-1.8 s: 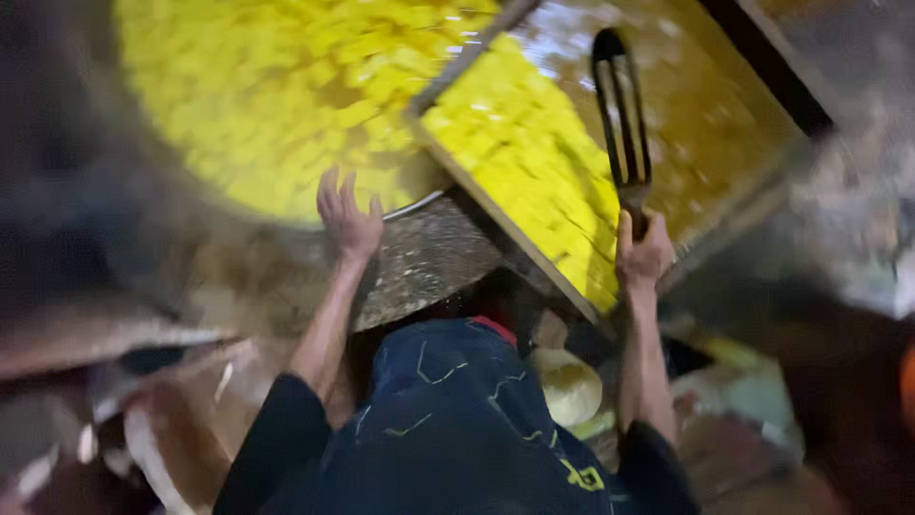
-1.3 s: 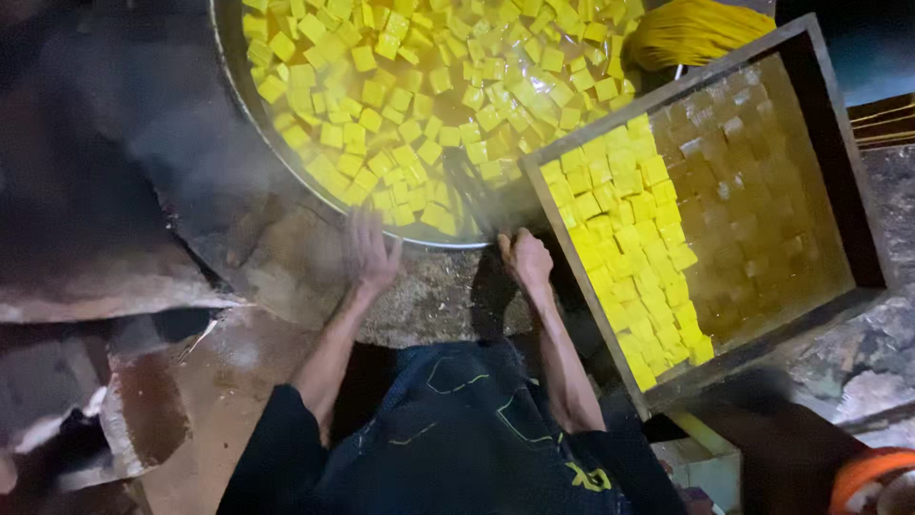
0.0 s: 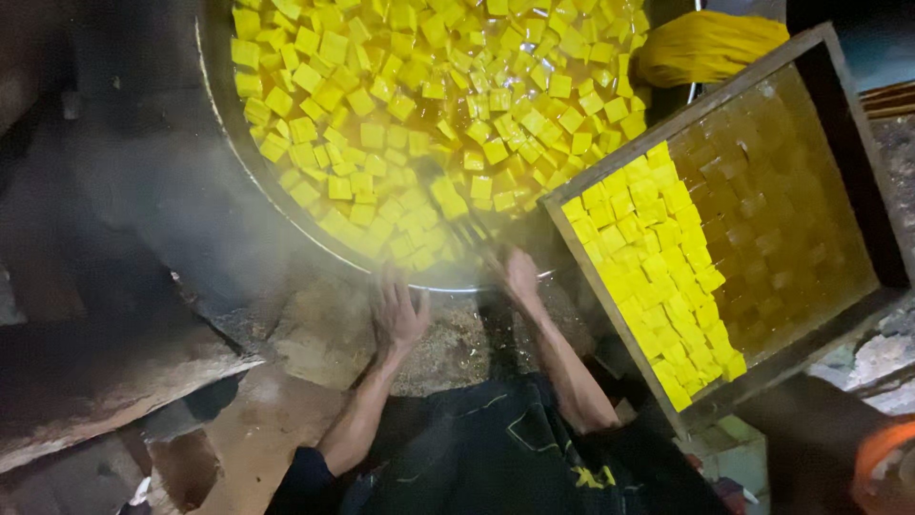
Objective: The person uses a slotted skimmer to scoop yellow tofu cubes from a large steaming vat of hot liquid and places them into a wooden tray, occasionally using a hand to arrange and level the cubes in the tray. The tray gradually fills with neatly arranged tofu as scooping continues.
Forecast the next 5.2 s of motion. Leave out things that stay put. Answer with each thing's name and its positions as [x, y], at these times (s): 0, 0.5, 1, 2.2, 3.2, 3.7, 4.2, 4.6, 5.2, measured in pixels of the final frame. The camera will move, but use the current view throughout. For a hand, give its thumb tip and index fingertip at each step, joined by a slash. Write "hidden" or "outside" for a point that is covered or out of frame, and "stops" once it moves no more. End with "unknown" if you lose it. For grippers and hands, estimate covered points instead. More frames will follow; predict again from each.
black slotted skimmer: [460, 217] [466, 150] [718, 344] [711, 431] [458, 192] [553, 186] [745, 414] [707, 457] [702, 281]
row of three yellow tofu cubes: hidden [455, 113] [719, 309] [691, 326] hidden hidden hidden hidden hidden
yellow tofu cube: hidden hidden hidden hidden [434, 151] [555, 130] [765, 359] hidden hidden
left hand: [427, 292]/[402, 263] [418, 285]/[392, 258] [453, 272]/[441, 249] [702, 342]/[711, 325] [429, 287]/[401, 257] [413, 285]/[392, 262] [571, 284]/[573, 278] [722, 371]/[755, 351] [438, 189]/[400, 165]
right hand: [477, 244]/[495, 244] [490, 224]/[496, 218] [712, 408]/[728, 409] [678, 480]/[672, 477] [477, 226]/[492, 227] [576, 276]/[570, 273] [701, 467]/[724, 464] [659, 487]/[657, 483] [672, 362]/[665, 365]

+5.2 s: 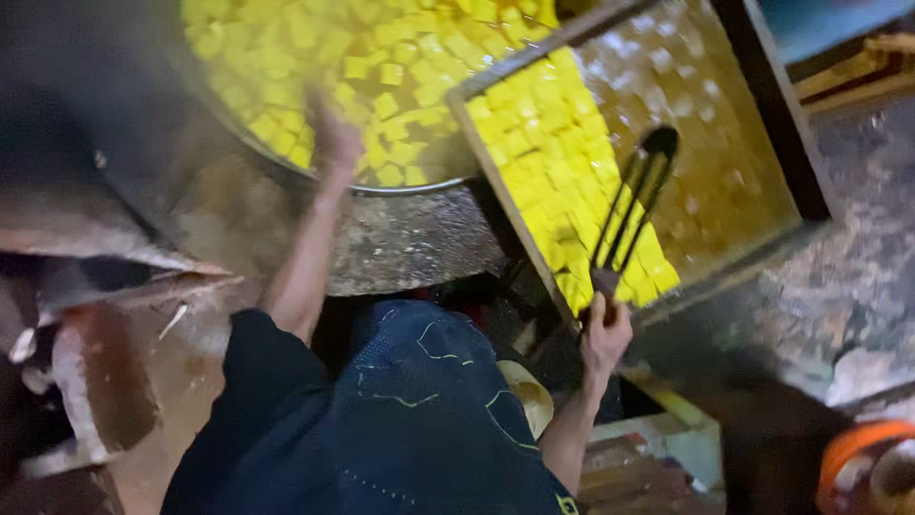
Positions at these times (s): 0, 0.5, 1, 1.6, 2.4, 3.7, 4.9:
black slotted skimmer: [631, 215] [432, 159] [390, 112] [365, 81] [376, 60] [610, 120] [387, 110]
row of yellow tofu cubes: hidden hidden hidden [336, 32] [360, 13] [588, 93] [592, 93]
left hand: [365, 96]/[331, 73] [344, 191]/[311, 162] [355, 209]/[325, 180] [353, 213]/[326, 188] [341, 211]/[314, 186] [419, 214]/[400, 183] [353, 215]/[324, 185]
right hand: [599, 297]/[595, 305] [455, 188]/[477, 196] [396, 133]/[415, 140] [386, 112]/[401, 119] [387, 97]/[398, 107] [603, 180]/[619, 181] [393, 119]/[400, 124]

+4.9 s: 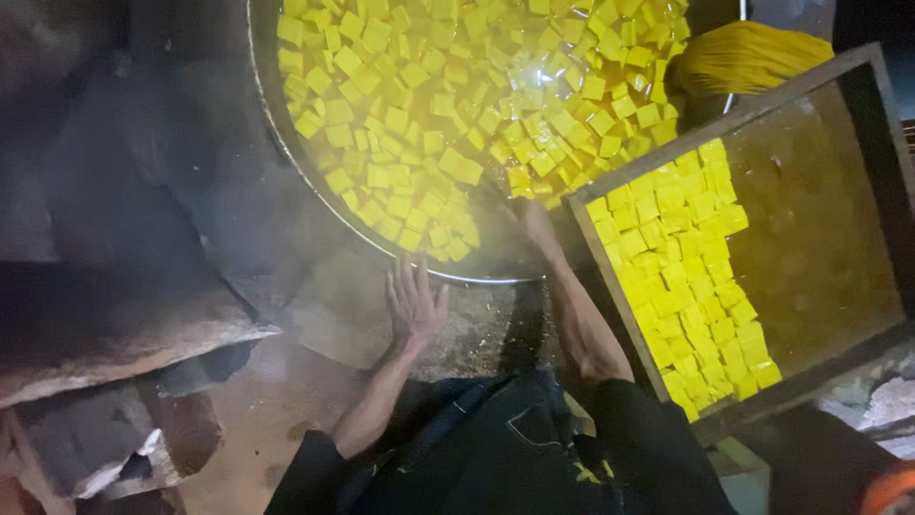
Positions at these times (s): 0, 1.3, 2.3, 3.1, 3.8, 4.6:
black slotted skimmer: [489, 186] [479, 171] [751, 292] [728, 245] [506, 202] [601, 190]
row of yellow tofu cubes: hidden [459, 139] [739, 263] [744, 292] stops
left hand: [447, 287]/[419, 257] [442, 290]/[416, 261] [521, 287]/[511, 258] [523, 275]/[508, 245] [461, 292]/[435, 262] [444, 285]/[419, 260]
right hand: [497, 198]/[500, 197] [489, 198]/[502, 198] [743, 342]/[758, 348] [694, 336]/[693, 329] [510, 225]/[532, 231] [616, 279]/[612, 277]

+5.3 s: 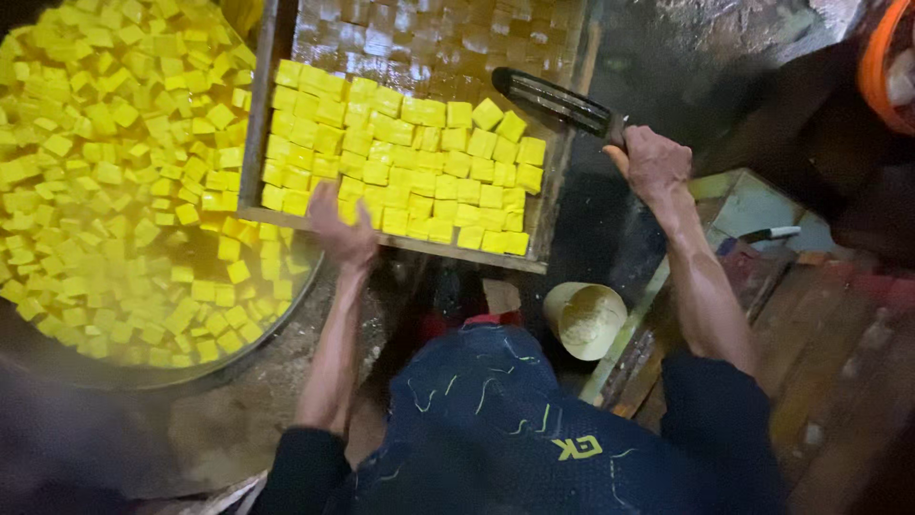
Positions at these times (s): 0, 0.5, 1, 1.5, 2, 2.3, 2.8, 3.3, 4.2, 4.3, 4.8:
black slotted skimmer: [565, 106] [573, 118] [321, 151] [256, 239] [198, 187] [479, 131] [645, 152] [631, 186] [280, 228] [263, 232] [210, 241]
yellow tofu cube: hidden hidden hidden [202, 234] [155, 153] [454, 74] [540, 125] hidden hidden hidden hidden
left hand: [362, 199]/[334, 179] [481, 121]/[488, 104] [260, 300]/[232, 293] [284, 319]/[249, 317] [291, 328]/[252, 327] [272, 307]/[245, 299] [499, 161]/[493, 140] [491, 144]/[482, 127] [270, 319]/[248, 315] [275, 321]/[252, 316] [287, 323]/[261, 319]
right hand: [604, 151]/[630, 144] [620, 165]/[643, 158] [396, 192]/[397, 191] [279, 244]/[303, 230] [281, 227]/[291, 223] [512, 207]/[530, 200] [628, 243]/[644, 235] [632, 251]/[622, 269] [304, 229]/[326, 216] [272, 233]/[292, 220] [225, 247]/[252, 239]

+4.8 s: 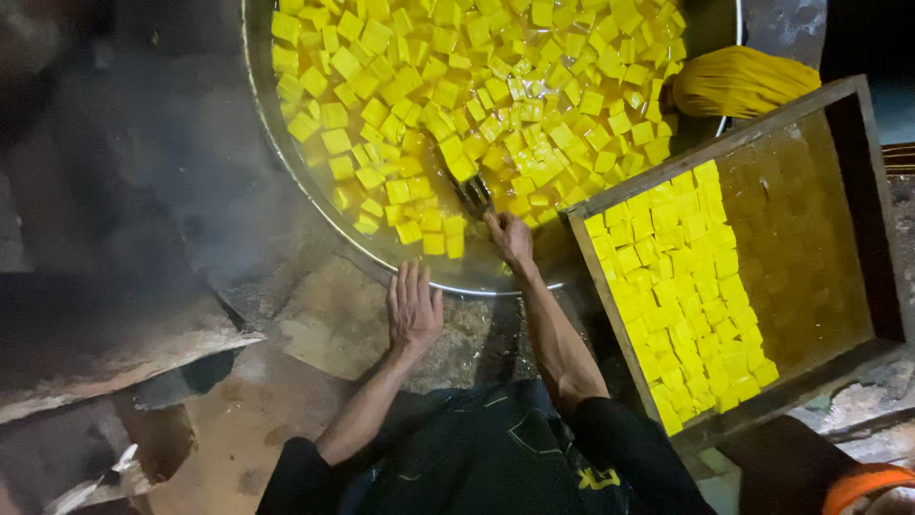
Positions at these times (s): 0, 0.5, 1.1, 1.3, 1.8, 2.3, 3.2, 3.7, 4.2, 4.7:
black slotted skimmer: [466, 180] [485, 199] [467, 189] [478, 189] [483, 182] [498, 219] [499, 209] [497, 150] [714, 232] [736, 227]
row of yellow tofu cubes: hidden hidden hidden hidden [477, 144] [493, 197] [502, 194] [495, 121] [737, 206] [724, 205]
left hand: [439, 293]/[423, 267] [439, 293]/[425, 268] [436, 296]/[421, 271] [436, 296]/[421, 271] [435, 295]/[421, 270] [435, 295]/[419, 270] [429, 288]/[415, 262] [427, 289]/[412, 262] [497, 258]/[491, 232] [604, 235]/[608, 207]
right hand: [478, 203]/[489, 212] [498, 224]/[514, 227] [476, 208]/[480, 230] [487, 213]/[497, 229] [503, 228]/[506, 240] [509, 240]/[517, 242] [510, 237]/[516, 248] [505, 193]/[503, 198] [721, 288]/[713, 291] [733, 280]/[750, 287]

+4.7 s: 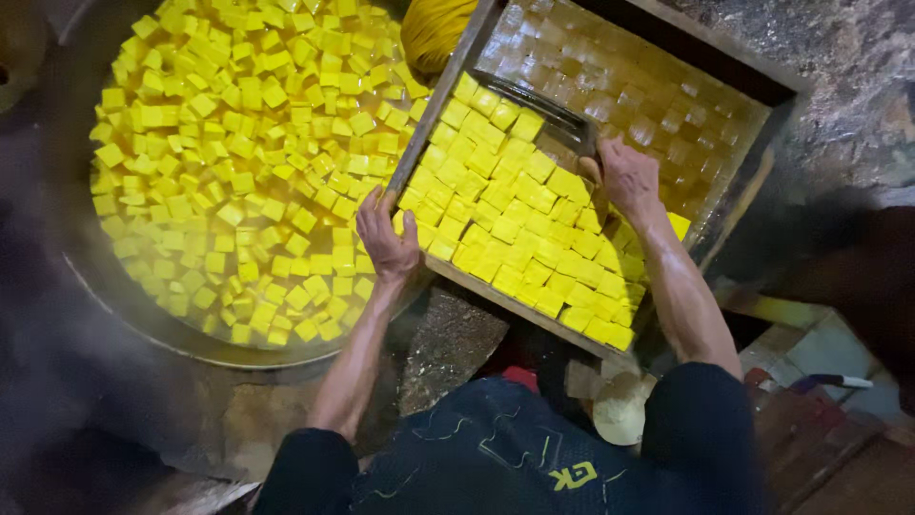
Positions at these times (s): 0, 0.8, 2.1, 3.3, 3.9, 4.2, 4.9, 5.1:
black slotted skimmer: [540, 112] [473, 130] [320, 231] [621, 165] [547, 117] [353, 244] [318, 238] [305, 237]
row of three yellow tofu cubes: hidden hidden [260, 218] [586, 138] [558, 142] [542, 144] stops
left hand: [411, 212]/[391, 190] [370, 181]/[349, 162] [351, 345]/[325, 334] [418, 244]/[390, 219] [334, 268]/[299, 258] [292, 332]/[255, 326] [343, 342]/[311, 331] [342, 340]/[313, 330]
right hand: [579, 155]/[602, 149] [513, 205]/[515, 216] [333, 249]/[356, 245] [662, 212]/[683, 210] [574, 214]/[579, 206] [412, 267]/[427, 269] [337, 252]/[358, 242] [321, 248]/[341, 237]

